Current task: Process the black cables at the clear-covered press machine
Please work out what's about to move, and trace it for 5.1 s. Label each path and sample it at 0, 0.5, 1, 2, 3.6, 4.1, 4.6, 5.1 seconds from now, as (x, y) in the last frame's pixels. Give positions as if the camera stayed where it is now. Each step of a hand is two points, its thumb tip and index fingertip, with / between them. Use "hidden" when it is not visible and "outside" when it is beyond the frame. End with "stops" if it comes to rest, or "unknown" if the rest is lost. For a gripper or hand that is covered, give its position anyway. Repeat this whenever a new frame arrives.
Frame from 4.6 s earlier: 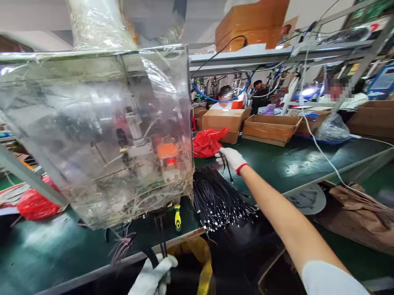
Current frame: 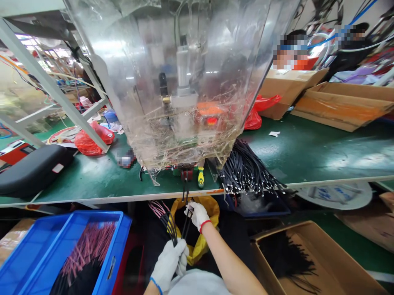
bundle of black cables with pink wire ends: (172, 233) (173, 233) (146, 228) (169, 209) (142, 270) (151, 239) (132, 229) (143, 238)
pair of black cables: (186, 226) (183, 226) (152, 216) (184, 203) (163, 256) (169, 225) (166, 220) (168, 231)
left hand: (184, 239)/(186, 250) (186, 245)/(186, 259) (161, 232)/(160, 217) (188, 216)/(190, 216) (160, 273)/(164, 270) (167, 242)/(166, 236) (158, 220)/(157, 212) (156, 242)/(160, 240)

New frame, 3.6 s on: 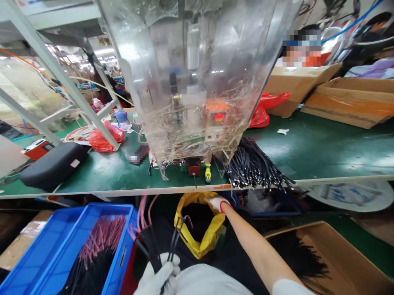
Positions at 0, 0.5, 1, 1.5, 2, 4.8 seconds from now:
bundle of black cables with pink wire ends: (154, 256) (162, 229) (145, 217) (154, 227) (156, 254) hidden
pair of black cables: (174, 244) (178, 216) (176, 211) (177, 222) hidden hidden
left hand: (171, 259)/(174, 257) (176, 233)/(175, 227) (169, 210)/(168, 203) (167, 231)/(170, 230) (160, 273)/(160, 277) unknown

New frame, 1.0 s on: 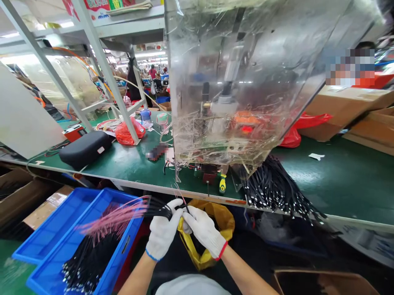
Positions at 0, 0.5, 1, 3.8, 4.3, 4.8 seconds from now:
bundle of black cables with pink wire ends: (157, 210) (163, 222) (159, 248) hidden hidden hidden
pair of black cables: (187, 211) (185, 223) hidden hidden hidden hidden
pair of black cables: hidden hidden hidden hidden (311, 168) (323, 146)
left hand: (180, 209)/(179, 203) (175, 229)/(177, 229) (161, 268)/(160, 272) unknown
right hand: (184, 214)/(184, 221) (180, 217)/(178, 214) (162, 236)/(160, 231) (286, 163)/(290, 170) (312, 155)/(305, 162) (323, 149)/(315, 143)

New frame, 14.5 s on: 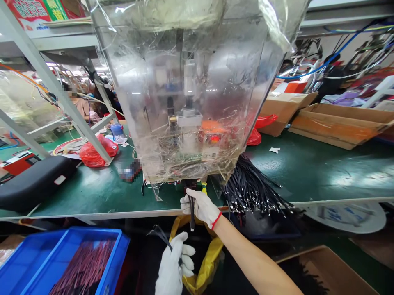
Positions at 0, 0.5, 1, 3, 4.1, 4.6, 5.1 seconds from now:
pair of black cables: (164, 238) (164, 227) (173, 217) (180, 218) (175, 231) (172, 239) (169, 241)
pair of black cables: (192, 211) (192, 211) (191, 211) (191, 207) (183, 225) (179, 235) (176, 236)
pair of black cables: hidden hidden hidden (237, 236) (195, 233) (193, 220) (190, 211)
left hand: (182, 237)/(184, 236) (178, 228)/(183, 223) (192, 219)/(194, 219) (195, 219)/(201, 224) unknown
right hand: (187, 189)/(186, 199) (187, 189)/(186, 198) (234, 198)/(230, 201) (238, 231)/(233, 225) (192, 223)/(189, 219) (186, 197)/(185, 208) (186, 188)/(185, 198)

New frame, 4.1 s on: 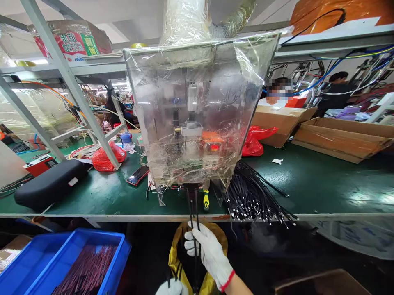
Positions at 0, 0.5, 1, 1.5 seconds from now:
pair of black cables: (176, 235) (173, 241) (171, 244) (170, 246)
pair of black cables: (185, 229) (180, 238) (177, 239) (178, 244)
pair of black cables: (196, 238) (194, 225) (191, 216) (190, 215)
right hand: (193, 227)/(190, 224) (188, 202)/(187, 213) (189, 194)/(187, 204) (193, 200)/(188, 208)

